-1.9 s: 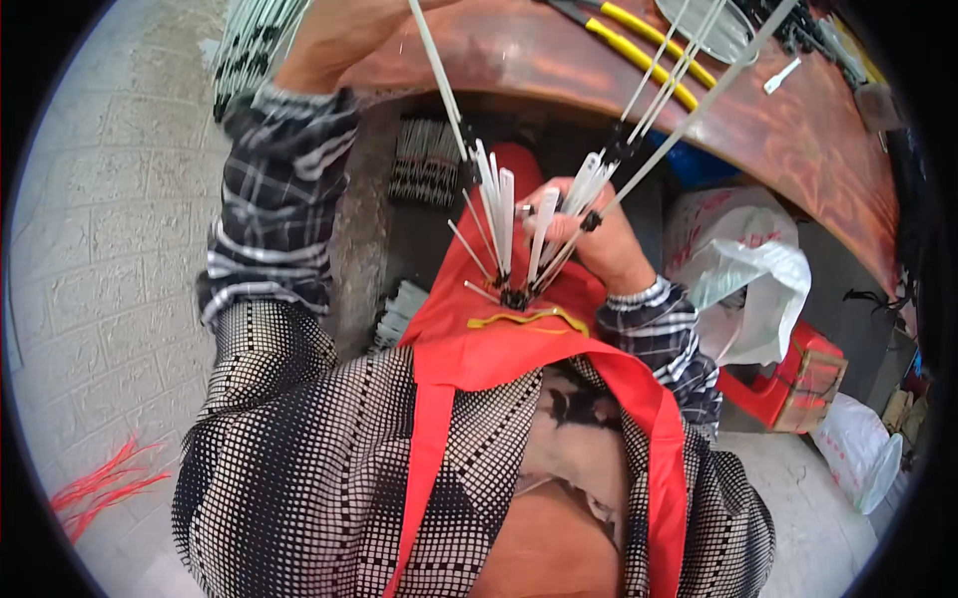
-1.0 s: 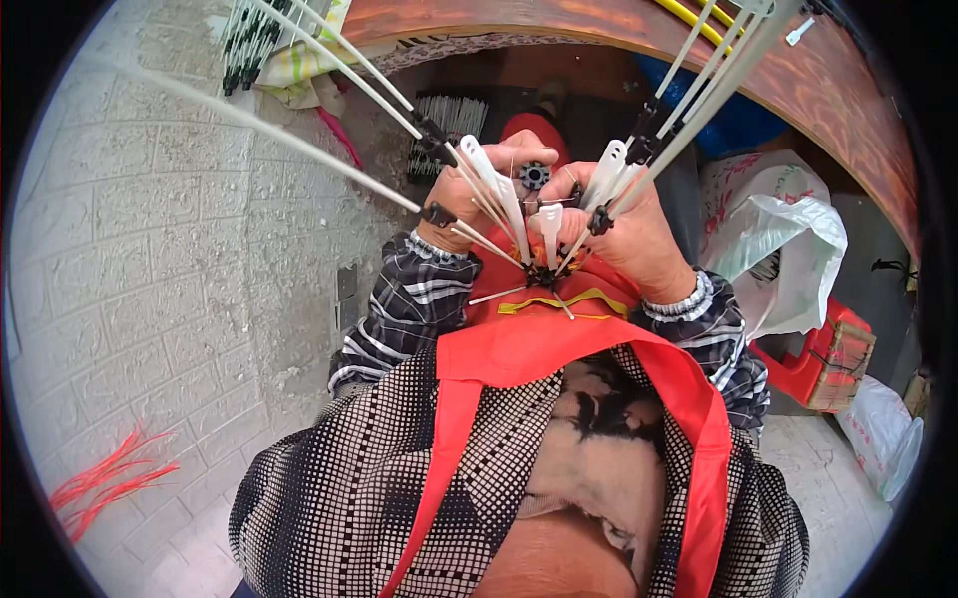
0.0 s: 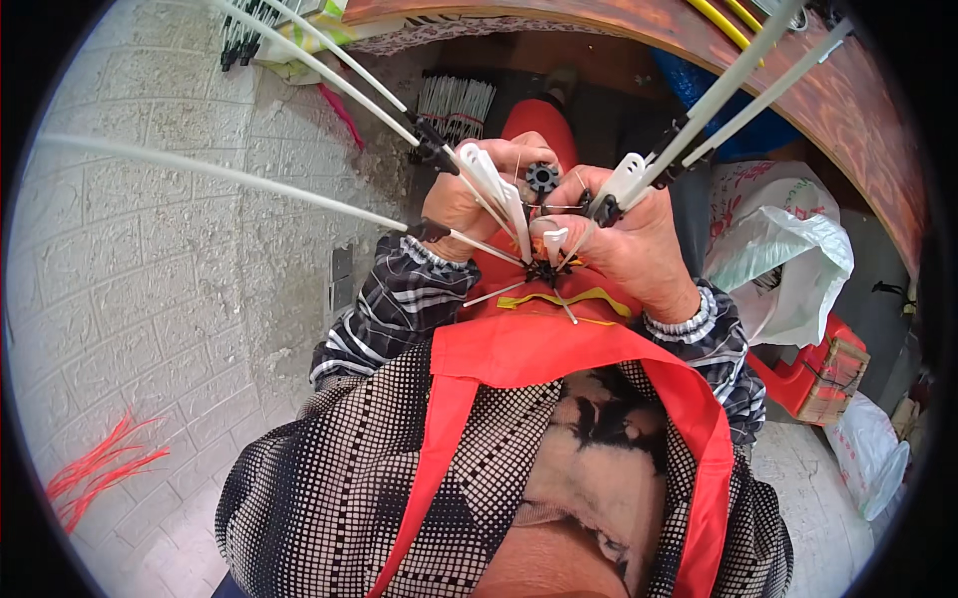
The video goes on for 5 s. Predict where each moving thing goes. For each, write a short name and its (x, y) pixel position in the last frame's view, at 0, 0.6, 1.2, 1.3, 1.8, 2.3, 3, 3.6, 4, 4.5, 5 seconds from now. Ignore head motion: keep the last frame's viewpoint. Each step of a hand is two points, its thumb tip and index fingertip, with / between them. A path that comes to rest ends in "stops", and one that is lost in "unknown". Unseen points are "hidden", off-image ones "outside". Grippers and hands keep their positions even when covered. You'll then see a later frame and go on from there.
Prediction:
white umbrella rib assembly: (548, 217) (546, 209) (546, 207) (546, 205) (543, 209) (539, 191) (536, 201) (545, 193) (547, 184) (543, 198) (538, 190)
left hand: (519, 192)/(550, 156) (502, 181)/(538, 160) (500, 186)/(538, 162) (492, 184)/(538, 160) (489, 180)/(534, 167) (491, 183)/(523, 153) (524, 199)/(526, 164) (527, 200)/(533, 170) (531, 195)/(533, 157) (526, 205)/(534, 170) (519, 201)/(523, 164)
right hand: (546, 227)/(555, 220) (541, 224)/(551, 213) (543, 216)/(555, 205) (544, 216)/(556, 205) (538, 219)/(551, 207) (533, 208)/(550, 203) (551, 225)/(555, 193) (583, 209)/(557, 168) (563, 198)/(560, 167) (590, 218)/(566, 178) (570, 200)/(552, 171)

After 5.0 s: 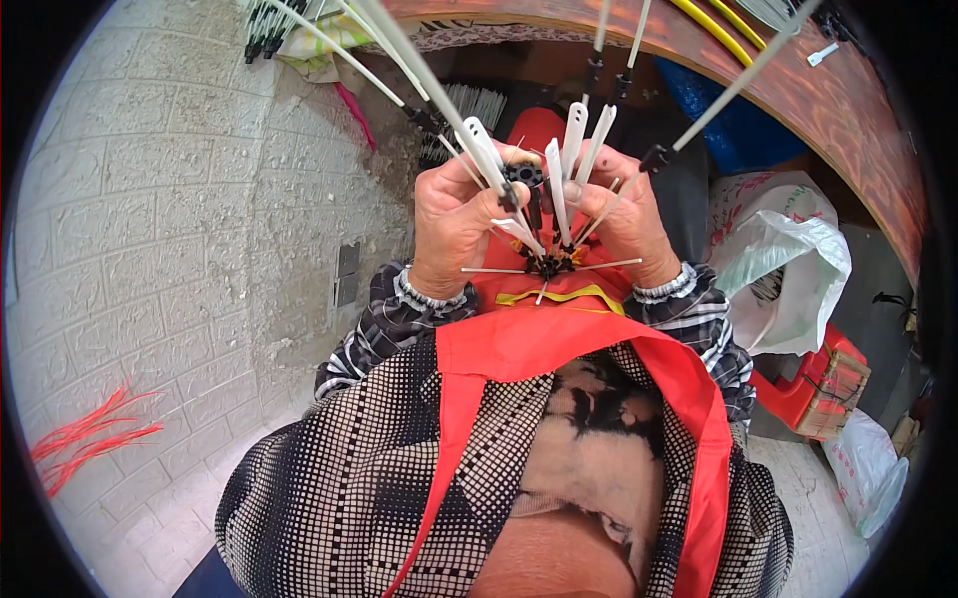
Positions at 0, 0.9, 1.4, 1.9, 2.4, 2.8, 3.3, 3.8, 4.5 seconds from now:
white umbrella rib assembly: (536, 182) (529, 195) (538, 196) (548, 192) (539, 186) (534, 196) (531, 199) stops
black notched plastic hub: (525, 173) (517, 183) (521, 187) (552, 192) (545, 187) (538, 194) (530, 198) stops
left hand: (517, 191)/(522, 157) (515, 201)/(526, 170) (515, 205)/(525, 173) (531, 213)/(541, 175) (530, 206)/(537, 172) (520, 211)/(529, 177) stops
right hand: (566, 192)/(551, 167) (542, 201)/(548, 186) (561, 196)/(558, 177) (570, 209)/(568, 193) (565, 204)/(567, 185) (562, 208)/(557, 187) (548, 202)/(555, 189) (557, 215)/(551, 189) (567, 217)/(567, 200)

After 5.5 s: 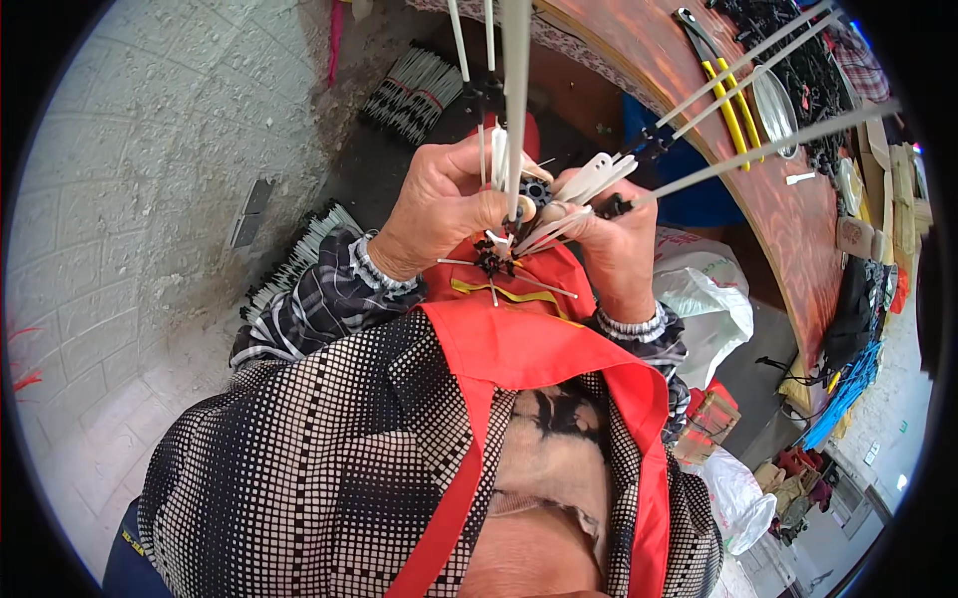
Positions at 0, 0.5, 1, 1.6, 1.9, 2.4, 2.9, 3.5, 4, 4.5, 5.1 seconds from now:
white umbrella rib assembly: (536, 197) (535, 189) (552, 201) (553, 170) (581, 191) (611, 232) (612, 245) (610, 246) (608, 246) (603, 249) (599, 250)
black notched plastic hub: (534, 191) (539, 184) (549, 190) (576, 204) (588, 211) (607, 222) (606, 236) (605, 236) (602, 239) (596, 243) (592, 243)
left hand: (526, 205)/(537, 181) (524, 195)/(536, 169) (515, 206)/(538, 126) (517, 162)/(534, 138) (553, 188)/(557, 170) (585, 230)/(581, 211) (582, 244)/(575, 226) (580, 233)/(572, 221) (580, 227)/(590, 216) (581, 242)/(584, 225) (584, 209)/(581, 212)
right hand: (551, 215)/(551, 196) (528, 221)/(540, 196) (540, 224)/(550, 191) (554, 188)/(552, 167) (576, 211)/(576, 187) (617, 248)/(602, 207) (613, 260)/(603, 229) (605, 261)/(597, 231) (594, 268)/(592, 234) (593, 273)/(588, 241) (595, 245)/(603, 234)

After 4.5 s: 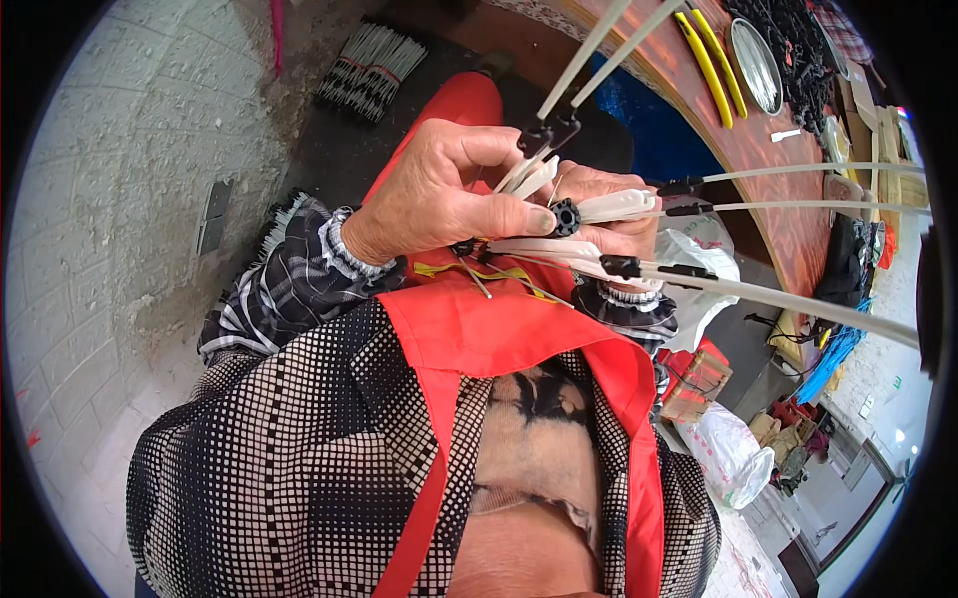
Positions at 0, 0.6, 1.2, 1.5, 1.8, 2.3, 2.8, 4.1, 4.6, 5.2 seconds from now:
white umbrella rib assembly: (572, 224) (569, 222) (577, 218) (580, 215) (584, 219) (587, 230) (535, 190) (443, 116) (407, 201) (370, 183)
black notched plastic hub: (563, 218) (560, 215) (572, 206) (575, 202) (575, 209) (576, 223) (530, 176) hidden (449, 204) (421, 193)
left hand: (545, 220)/(547, 199) (547, 180)/(544, 184) (545, 202)/(538, 197) (549, 203)/(544, 197) (554, 205)/(552, 200) (551, 221)/(550, 214) (504, 210)/(512, 157) (459, 135)/(481, 139) (407, 209)/(469, 202) (376, 198)/(443, 204)
right hand: (562, 252)/(555, 215) (565, 215)/(572, 202) (577, 228)/(570, 200) (574, 231)/(571, 198) (575, 230)/(571, 199) (562, 246)/(567, 209) (530, 198)/(530, 175) (549, 191)/(554, 125) (507, 208)/(515, 190) (662, 104)/(679, 101)

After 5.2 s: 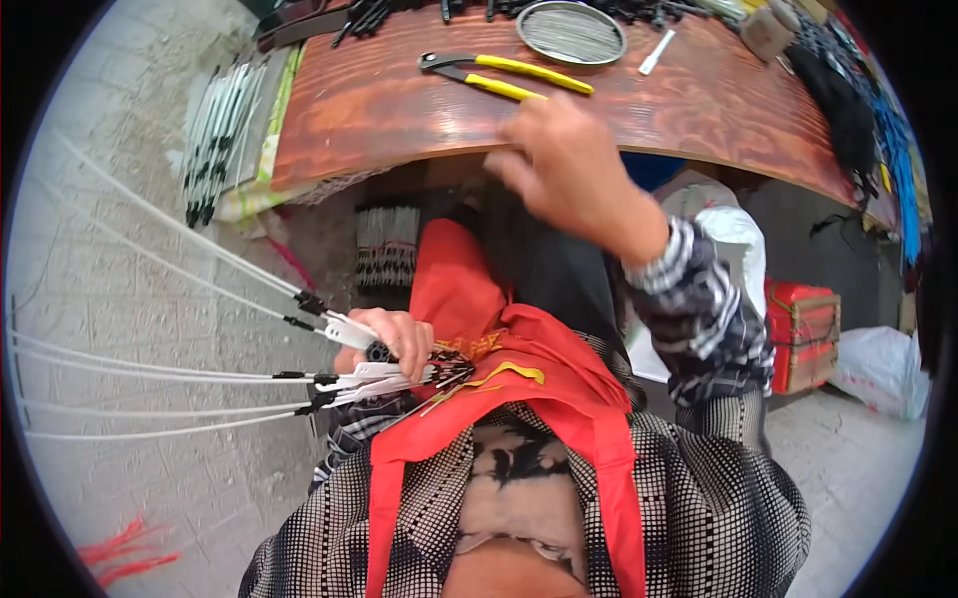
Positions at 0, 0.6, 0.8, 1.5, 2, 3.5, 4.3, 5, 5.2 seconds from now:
white umbrella rib assembly: (344, 362) (350, 352) (371, 331) (371, 340) (352, 371) (393, 354) (390, 351) (398, 340) (399, 354)
black notched plastic hub: (379, 353) (392, 332) (397, 324) (400, 327) (381, 360) (426, 343) (422, 340) (426, 328) (430, 335)
yellow-handled pliers: (494, 75) (514, 130) (518, 259) (471, 300) (454, 334) (505, 338) (503, 337) (507, 302) (504, 308)
left hand: (354, 368)/(397, 353) (339, 342)/(373, 339) (345, 344)/(412, 325) (364, 329)/(414, 280) (358, 367)/(417, 312) (412, 361)/(464, 317) (402, 361)/(459, 310) (405, 336)/(454, 279) (405, 340)/(454, 289)
right hand: (498, 167)/(510, 150) (491, 123)/(502, 121) (511, 281)/(498, 278) (494, 292)/(454, 257) (495, 325)/(463, 309) (541, 377)/(512, 360) (538, 376)/(517, 349) (531, 285)/(504, 259) (528, 300)/(515, 284)

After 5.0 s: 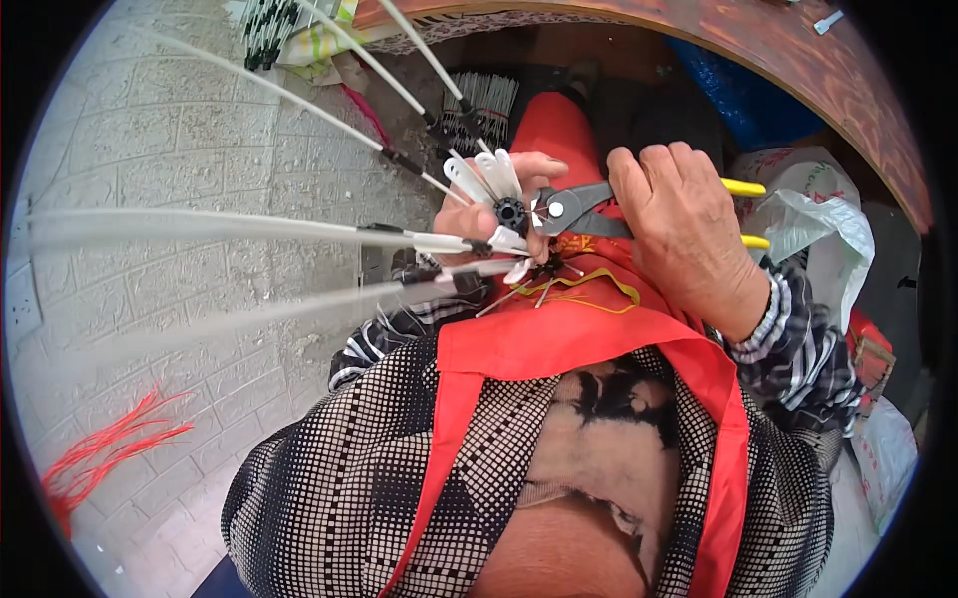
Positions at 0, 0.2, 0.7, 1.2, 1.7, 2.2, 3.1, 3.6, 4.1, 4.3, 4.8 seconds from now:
white umbrella rib assembly: (472, 221) (469, 238) (469, 236) (459, 234) (463, 233) (467, 243) (472, 227) (479, 149) (446, 84) (440, 74) (439, 95)
black notched plastic hub: (510, 214) (512, 223) (508, 226) (499, 223) (499, 226) (503, 235) (507, 222) hidden hidden hidden hidden
yellow-handled pliers: (621, 212) (614, 218) (626, 206) (605, 211) (607, 220) (616, 217) (621, 203) (629, 143) outside outside outside
left hand: (482, 219)/(558, 163) (481, 223)/(554, 175) (482, 244)/(561, 177) (455, 219)/(549, 175) (483, 229)/(557, 183) (470, 221)/(575, 185) (415, 195)/(573, 176) (438, 141)/(539, 110) (395, 62)/(469, 50) (398, 60)/(444, 56) (417, 76)/(446, 81)
right hand: (645, 198)/(624, 158) (636, 214)/(629, 191) (651, 215)/(638, 192) (611, 205)/(588, 156) (610, 211)/(614, 202) (634, 207)/(633, 199) (633, 193)/(635, 181) (623, 120)/(635, 107) outside outside outside

